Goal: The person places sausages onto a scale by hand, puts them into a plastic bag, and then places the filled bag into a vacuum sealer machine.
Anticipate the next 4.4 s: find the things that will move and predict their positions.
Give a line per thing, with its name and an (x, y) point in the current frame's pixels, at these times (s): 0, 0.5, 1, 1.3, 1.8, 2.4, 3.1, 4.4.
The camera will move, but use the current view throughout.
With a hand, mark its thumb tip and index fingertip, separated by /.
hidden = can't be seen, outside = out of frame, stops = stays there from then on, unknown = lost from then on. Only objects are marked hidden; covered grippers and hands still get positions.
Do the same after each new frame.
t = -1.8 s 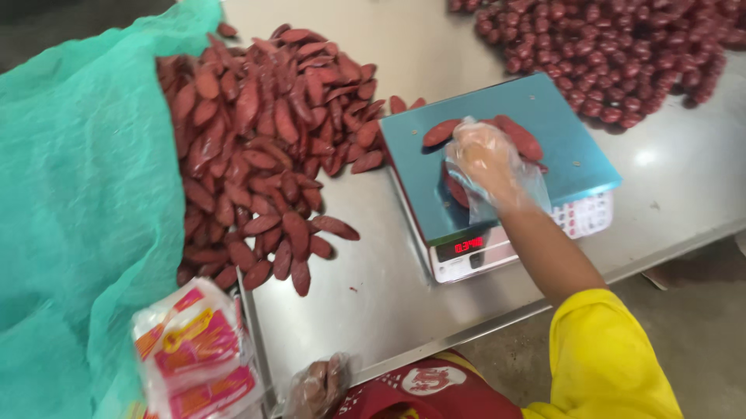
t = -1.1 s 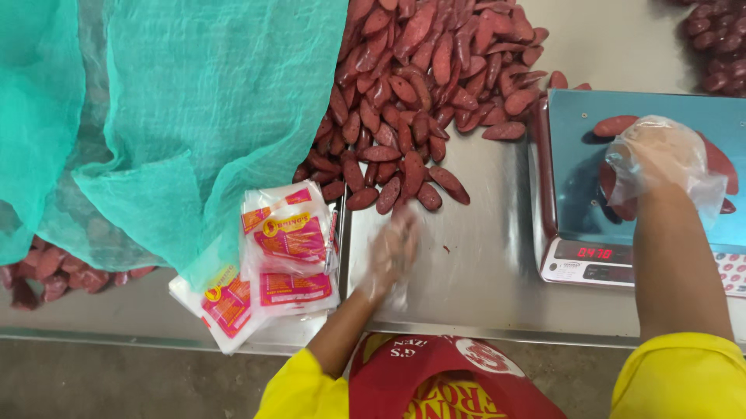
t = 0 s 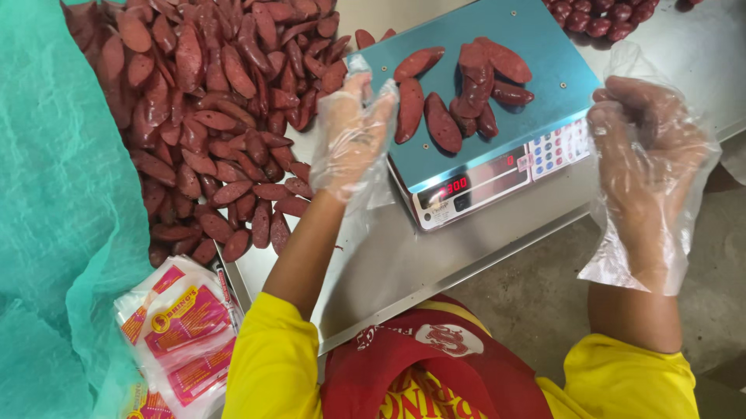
red oblong sausage slice: (409, 109) (395, 115) (386, 110) (302, 168) (260, 198) stops
small speckled sausage slice: hidden hidden hidden hidden (317, 146) (394, 106) (321, 192) hidden
left hand: (391, 91)/(375, 82) (298, 224)/(295, 210) (317, 342)/(315, 330) (318, 332)/(311, 348) (322, 336)/(314, 347) (318, 337)/(318, 325) (324, 337)/(321, 326) (322, 324)/(320, 317)
right hand: (591, 112)/(603, 90) (484, 97)/(487, 87) (378, 129)/(388, 104) (299, 176)/(312, 141) (322, 153)/(325, 141) (469, 67)/(473, 49) (308, 170)/(320, 166) (618, 112)/(633, 100)

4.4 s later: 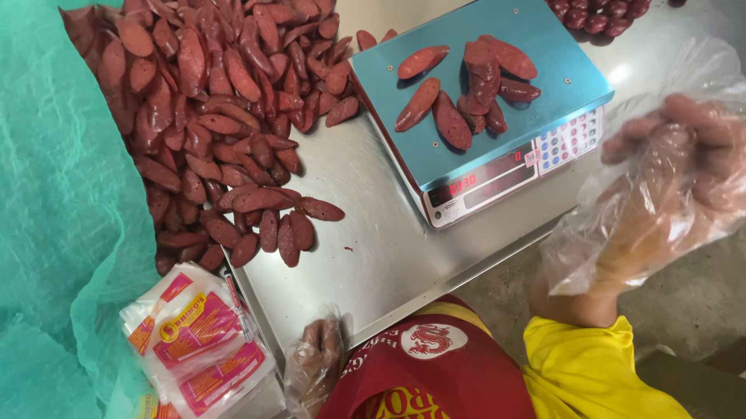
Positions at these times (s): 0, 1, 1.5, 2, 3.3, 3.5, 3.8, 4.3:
clear plastic bag with pink and yellow label: (192, 328) (192, 328) (189, 338) (177, 350) (168, 355) (180, 346) (183, 326) (366, 207)
left hand: (334, 331)/(331, 323) (165, 399)/(160, 389) (220, 317)/(188, 312) (193, 357)/(169, 352) (154, 358)/(164, 380) (157, 367)/(142, 378) (214, 349)/(190, 339) (186, 361)/(166, 346)
right hand: (650, 114)/(665, 101) (341, 313)/(344, 316) (334, 334)/(335, 333) (338, 332)/(338, 327) (193, 347)/(163, 333) (200, 340)/(199, 332) (210, 303)/(209, 302) (377, 214)/(374, 206)

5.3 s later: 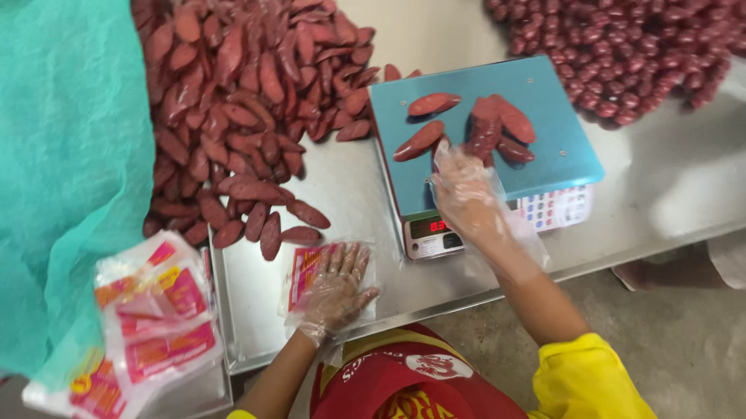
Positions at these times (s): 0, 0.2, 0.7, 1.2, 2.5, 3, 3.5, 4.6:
clear plastic bag with pink and yellow label: (324, 280) (325, 272) (332, 274) stops
wide dark red sausage slice: (442, 155) (426, 186) (390, 258) hidden hidden hidden hidden hidden
long flat red sausage slice: (514, 119) (514, 119) (514, 119) (514, 119) (546, 112) hidden hidden hidden
left hand: (376, 289)/(364, 252) (377, 291)/(357, 253) (360, 279)/(360, 254) (373, 300)/(377, 273) (374, 290)/(365, 257) (380, 292)/(380, 265) (369, 279)/(369, 250) (375, 282)/(380, 258)
right hand: (445, 176)/(451, 151) (444, 171)/(454, 134) (401, 259)/(398, 246) (372, 305)/(358, 288) (535, 148)/(537, 119) (381, 272)/(371, 273) (429, 204)/(412, 192) (391, 287)/(383, 273)

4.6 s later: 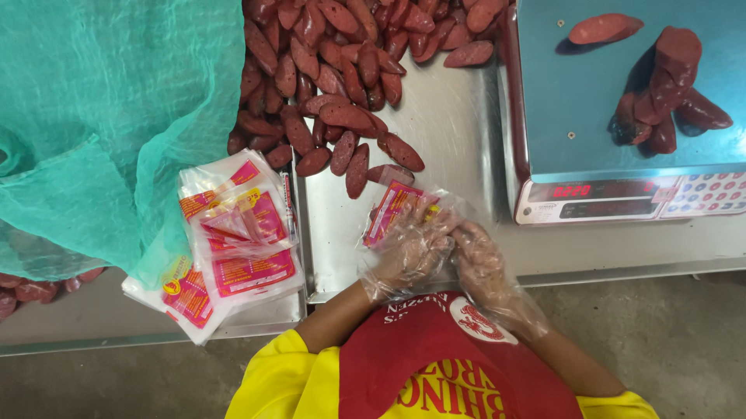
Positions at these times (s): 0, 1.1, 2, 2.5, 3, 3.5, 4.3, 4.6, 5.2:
light red oval sausage slice: (604, 29) (604, 29) (470, 238) hidden hidden hidden hidden hidden hidden
glossy red sausage slice: (673, 72) (673, 72) (673, 72) (673, 72) (652, 55) (635, 42) (467, 248) hidden hidden
thick red sausage slice: (678, 47) (678, 47) (678, 47) (678, 47) (678, 47) (678, 47) (678, 47) (678, 47) (660, 64)
left hand: (445, 242)/(453, 216) (427, 229)/(432, 205) (441, 239)/(430, 199) (448, 241)/(453, 209) (451, 243)/(423, 194) (444, 248)/(426, 201) (441, 236)/(441, 209) (444, 239)/(444, 212) (472, 259)/(436, 193)
right hand: (457, 248)/(450, 231) (570, 116)/(565, 98) (471, 247)/(468, 227) (436, 226)/(438, 214) (668, 81)/(686, 67) (641, 30)/(657, 13) (477, 263)/(467, 232) (429, 229)/(420, 221) (651, 68)/(675, 81)

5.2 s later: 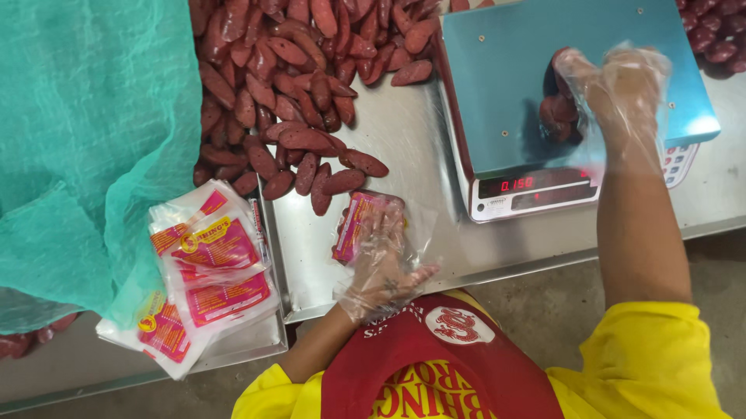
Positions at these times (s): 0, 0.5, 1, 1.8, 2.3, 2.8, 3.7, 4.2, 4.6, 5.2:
thick red sausage slice: (568, 65) (469, 228) hidden hidden hidden hidden hidden hidden hidden hidden
flat oval sausage slice: (569, 103) (569, 103) (569, 103) (518, 132) hidden hidden hidden hidden hidden hidden
short red sausage slice: (554, 116) (554, 116) (554, 116) (554, 116) (554, 116) (554, 116) (554, 116) (557, 120) (527, 200) hidden
left hand: (436, 261)/(396, 204) (413, 249)/(401, 218) (411, 246)/(410, 215) (418, 240)/(409, 208) (422, 246)/(425, 218) (422, 248)/(380, 199) (423, 256)/(414, 219) (422, 248)/(406, 208) (421, 242)/(404, 210) (421, 247)/(423, 218)
right hand: (564, 69)/(589, 78) (486, 224)/(484, 199) (401, 237)/(397, 239) (530, 170)/(536, 153) (408, 233)/(405, 223) (569, 162)/(552, 151) (405, 249)/(403, 253) (536, 144)/(552, 127) (509, 205)/(506, 185) (412, 232)/(406, 229)

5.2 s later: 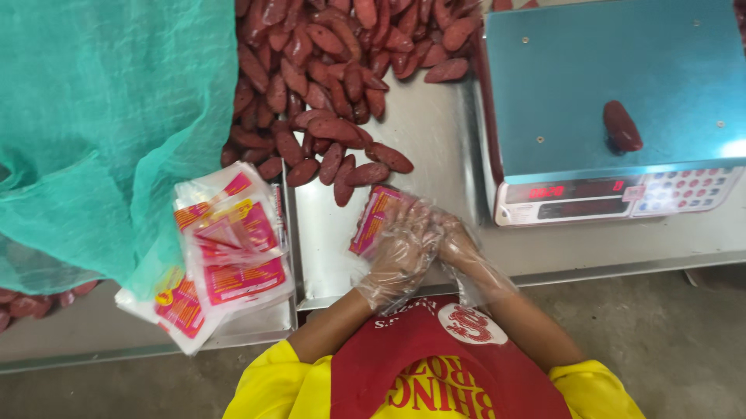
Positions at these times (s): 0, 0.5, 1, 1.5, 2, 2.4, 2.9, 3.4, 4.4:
clear plastic bag with pink and yellow label: (389, 225) (394, 227) (388, 228) (388, 224) (467, 252) outside outside outside hidden
short dark red sausage slice: (621, 126) (572, 142) hidden hidden hidden hidden hidden hidden hidden
left hand: (433, 244)/(437, 215) (436, 240)/(426, 204) (434, 248)/(437, 219) (438, 232)/(438, 211) (463, 210)/(474, 200) (611, 293)/(621, 289) (591, 328)/(595, 324) (569, 319)/(578, 312) (464, 283)/(457, 304)
right hand: (424, 228)/(419, 226) (551, 171)/(579, 131) (444, 255)/(437, 235) (436, 248)/(428, 237) (456, 284)/(455, 287) outside outside outside (489, 281)/(481, 283)

